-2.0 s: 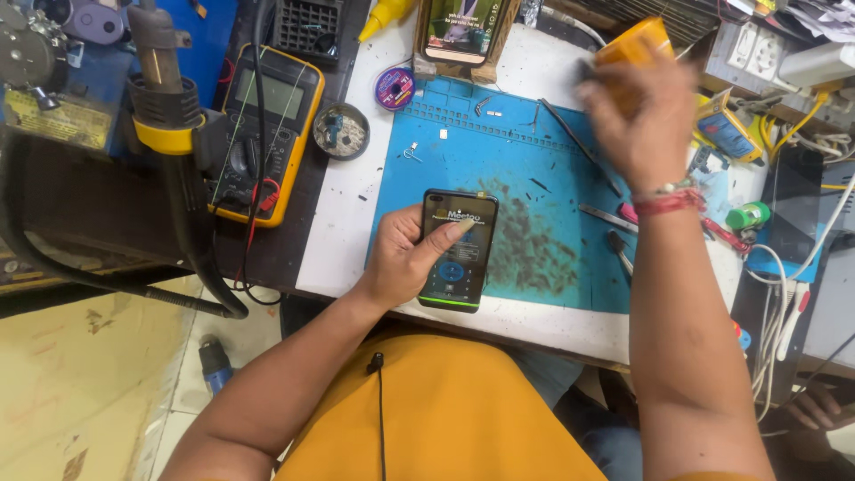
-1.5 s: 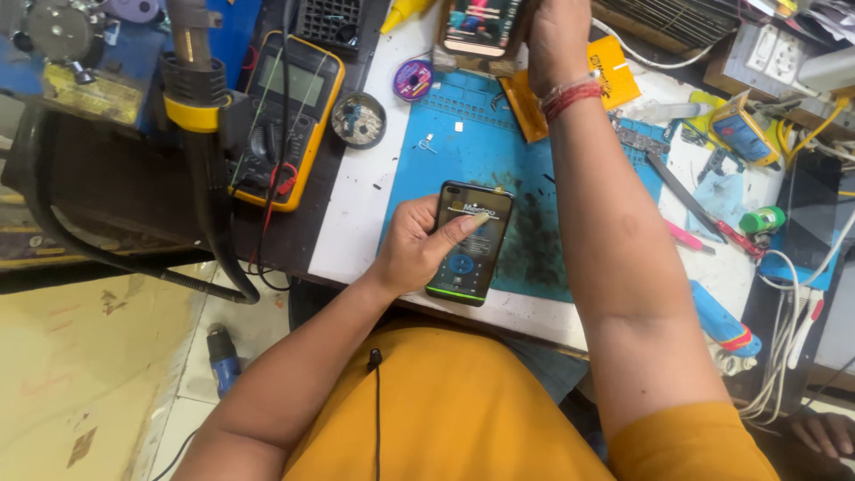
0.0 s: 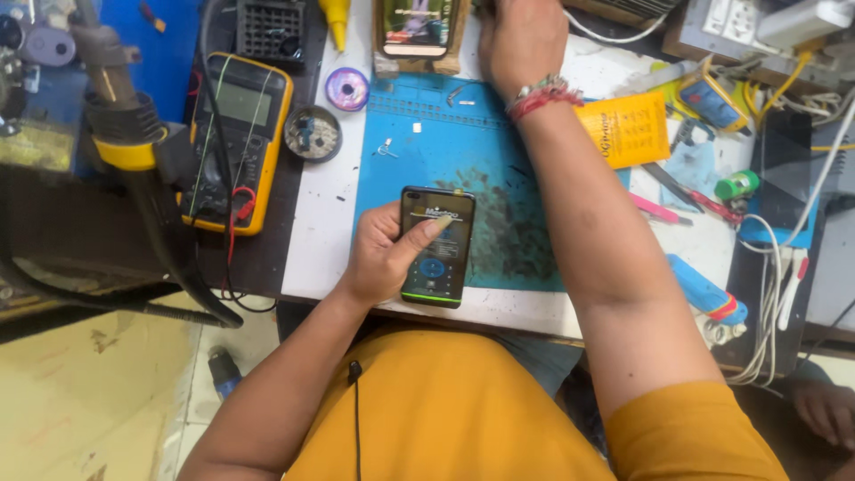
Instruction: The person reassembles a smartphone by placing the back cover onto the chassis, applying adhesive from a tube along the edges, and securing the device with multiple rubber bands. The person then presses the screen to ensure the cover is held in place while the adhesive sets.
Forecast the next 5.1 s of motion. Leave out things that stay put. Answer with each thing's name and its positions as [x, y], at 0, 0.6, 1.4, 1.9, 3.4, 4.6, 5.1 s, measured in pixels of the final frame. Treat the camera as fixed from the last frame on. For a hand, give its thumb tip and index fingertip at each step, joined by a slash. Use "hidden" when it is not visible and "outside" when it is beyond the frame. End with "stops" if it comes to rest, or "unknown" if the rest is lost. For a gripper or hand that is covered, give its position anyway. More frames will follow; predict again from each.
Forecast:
black smartphone: [436, 247] [463, 254] [480, 254] [493, 267] [437, 231] [480, 265] [475, 254]
green rubber band: hidden [512, 184] [517, 226] [573, 209] [566, 357] hidden hidden
left hand: [436, 225]/[448, 221] [451, 226]/[467, 205] [464, 233]/[478, 221] [471, 230]/[489, 219] [423, 206]/[427, 188] [487, 243]/[492, 235] [499, 241]/[495, 238]

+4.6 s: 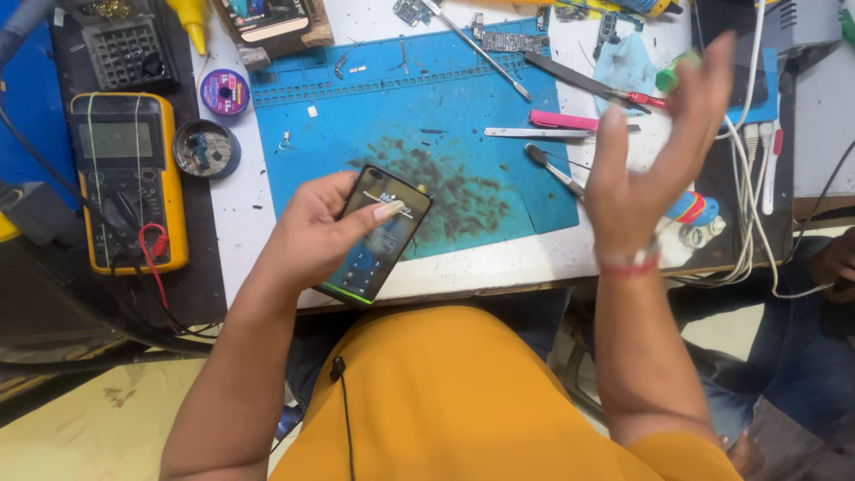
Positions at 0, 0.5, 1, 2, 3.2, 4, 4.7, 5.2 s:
black smartphone: [375, 235] [381, 221] [382, 207] [373, 221] [373, 221] [373, 221] [373, 221] [360, 229]
blue electric glue remover tool: [691, 208] [691, 208] [691, 208] [591, 247] [573, 143] [559, 112] stops
pink rubber band: hidden hidden hidden hidden hidden [617, 154] [454, 259] [487, 219]
yellow rubber band: [693, 207] [693, 207] [693, 207] [582, 249] [608, 213] [572, 163] stops
silver tweezers: [534, 132] [534, 132] [534, 132] [534, 132] [468, 73] [483, 55] stops
left hand: [392, 208]/[400, 197] [418, 199]/[418, 196] [418, 191]/[416, 174] [562, 213]/[565, 207] [530, 133]/[556, 109] [465, 257]/[467, 243] [415, 256]/[407, 245] [426, 253]/[402, 214]
right hand: [602, 134]/[662, 92] [535, 306]/[550, 281] [555, 318]/[563, 305] [595, 257]/[604, 239] [652, 172]/[635, 220] [615, 170]/[622, 171] [484, 273]/[483, 267] [450, 247]/[484, 175]

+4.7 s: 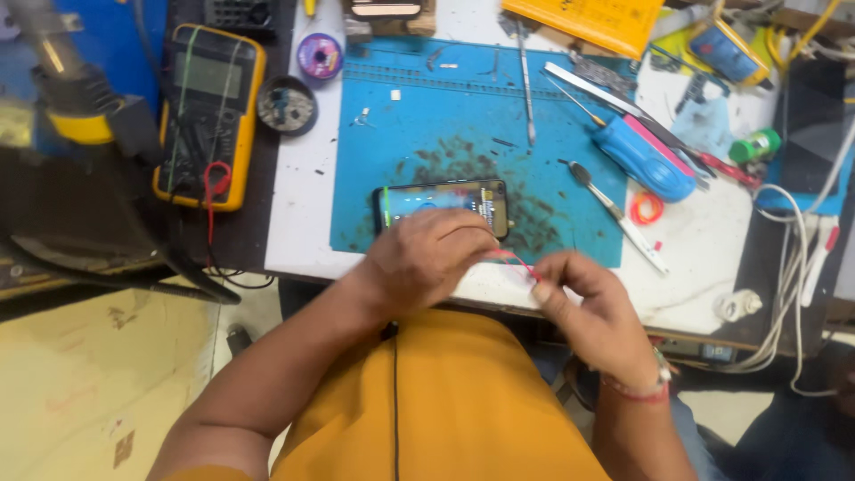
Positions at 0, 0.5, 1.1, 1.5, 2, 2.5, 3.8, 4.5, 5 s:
black smartphone: [442, 208] [432, 214] [459, 198] [469, 220] [420, 204] [468, 261] [454, 256] [448, 225] [453, 238]
pink rubber band: [522, 265] [566, 234] [517, 221] [555, 213] [499, 191] [555, 215] [511, 235] [499, 177] [499, 189]
left hand: [488, 252]/[485, 239] [491, 253]/[480, 209] [480, 247]/[470, 160] [487, 220]/[485, 215] [441, 179]/[464, 162] [499, 268]/[521, 236] [488, 261]/[486, 234] [480, 195]/[500, 187] [484, 198]/[502, 193]
right hand: [545, 286]/[545, 280] [520, 253]/[577, 193] [503, 219]/[503, 201] [510, 239]/[546, 169] [576, 263]/[564, 262] [557, 202]/[528, 171] [519, 241]/[506, 196] [541, 209]/[546, 190] [531, 215]/[537, 203]

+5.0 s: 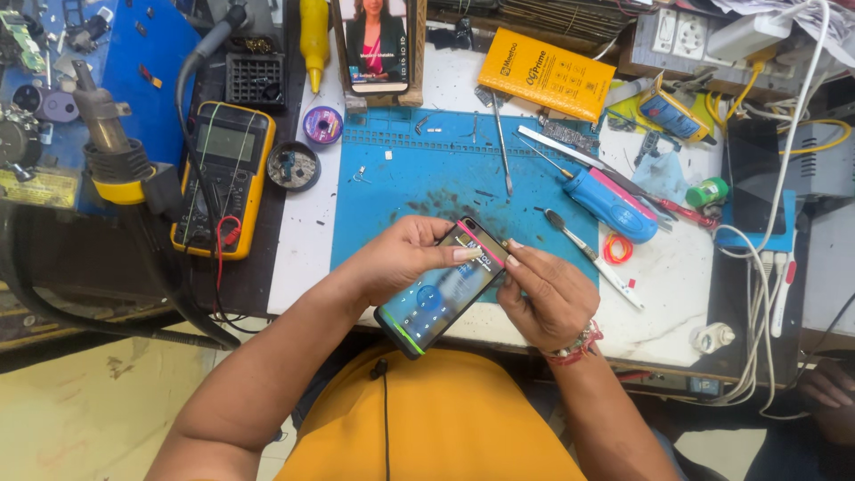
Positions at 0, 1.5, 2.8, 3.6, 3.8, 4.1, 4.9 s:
black smartphone: [442, 287] [437, 254] stops
pink rubber band: [481, 244] [391, 248] stops
yellow rubber band: [617, 249] hidden [584, 268] [659, 269] [674, 268] [649, 259] [624, 328]
pink rubber band: hidden hidden [580, 273] [601, 256] [600, 251] [591, 238] [570, 226]
left hand: [468, 252]/[484, 248] [389, 272]/[394, 263] [573, 288]/[577, 241] [594, 260]/[595, 255] [595, 253]/[597, 247] [595, 243]/[594, 236] [560, 323]/[567, 313]
right hand: [510, 266]/[513, 255] [522, 235]/[528, 226] [607, 270]/[616, 262] [705, 279]/[696, 281] [724, 280]/[714, 282] [671, 269]/[664, 269] [598, 347]/[589, 337]

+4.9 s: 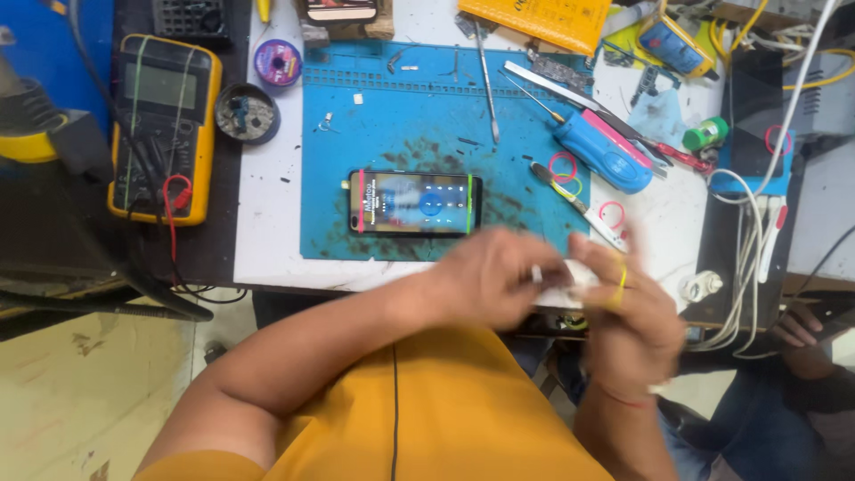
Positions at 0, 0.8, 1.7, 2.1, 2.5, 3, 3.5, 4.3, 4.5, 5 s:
black smartphone: [414, 203] [447, 224] [468, 165] [472, 212] [492, 268] [480, 151] [458, 272] [436, 200] [397, 203] [430, 201]
pink rubber band: [361, 200] hidden hidden hidden hidden hidden hidden hidden [395, 270] [485, 197]
yellow rubber band: [621, 286] [471, 239] [450, 188] [467, 217] [479, 268] [462, 173] [468, 253] [436, 203] [401, 181] [413, 196]
left hand: [548, 277]/[556, 266] [426, 232]/[453, 198] [466, 231]/[459, 141] [469, 276]/[467, 188] [455, 283]/[491, 223] [492, 220]/[455, 133] [430, 272]/[467, 225] [445, 244]/[415, 183] [402, 197]/[412, 182] [429, 254]/[439, 239]
right hand: [590, 304]/[580, 294] [457, 234]/[464, 221] [528, 258]/[563, 155] [537, 185]/[524, 152] [514, 246]/[483, 212] [524, 226]/[564, 160] [484, 246]/[474, 229] [464, 253]/[472, 241] [528, 215]/[534, 203] [575, 159]/[587, 158]

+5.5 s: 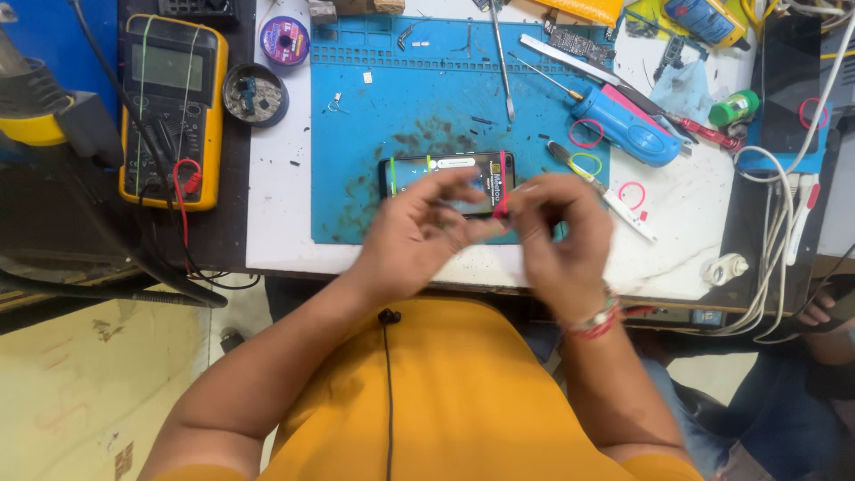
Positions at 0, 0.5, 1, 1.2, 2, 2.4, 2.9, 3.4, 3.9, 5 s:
black smartphone: [446, 183] [446, 183] [463, 185] [479, 192] [502, 207] [504, 220] [427, 103] [457, 127] [505, 269] [411, 176]
pink rubber band: [504, 178] [504, 178] [513, 172] [525, 168] [526, 172] [478, 113] [389, 6] [425, 62] [540, 209] [389, 231]
yellow rubber band: [430, 167] [430, 167] [441, 206] [456, 224] [486, 265] [502, 270] [429, 141] [465, 161] [510, 308] [419, 157]
pink rubber band: [502, 204] [565, 263] [568, 218] [540, 201] [527, 187] [498, 182] [453, 176] [525, 199] [487, 308] [398, 166]
left hand: [465, 224]/[466, 195] [493, 266]/[493, 255] [463, 227]/[446, 169] [478, 231]/[446, 191] [476, 289]/[506, 201] [493, 225]/[565, 185] [467, 205]/outside [497, 233]/[405, 18] [461, 326]/[560, 214] [388, 232]/[370, 196]
right hand: [529, 193]/[537, 187] [530, 273]/[540, 253] [522, 228]/[590, 164] [500, 209]/[564, 146] [509, 205]/[514, 178] [521, 203]/[520, 181] [503, 294]/[495, 322] [629, 224]/[567, 178] [511, 235]/[515, 171] [561, 149]/[571, 137]

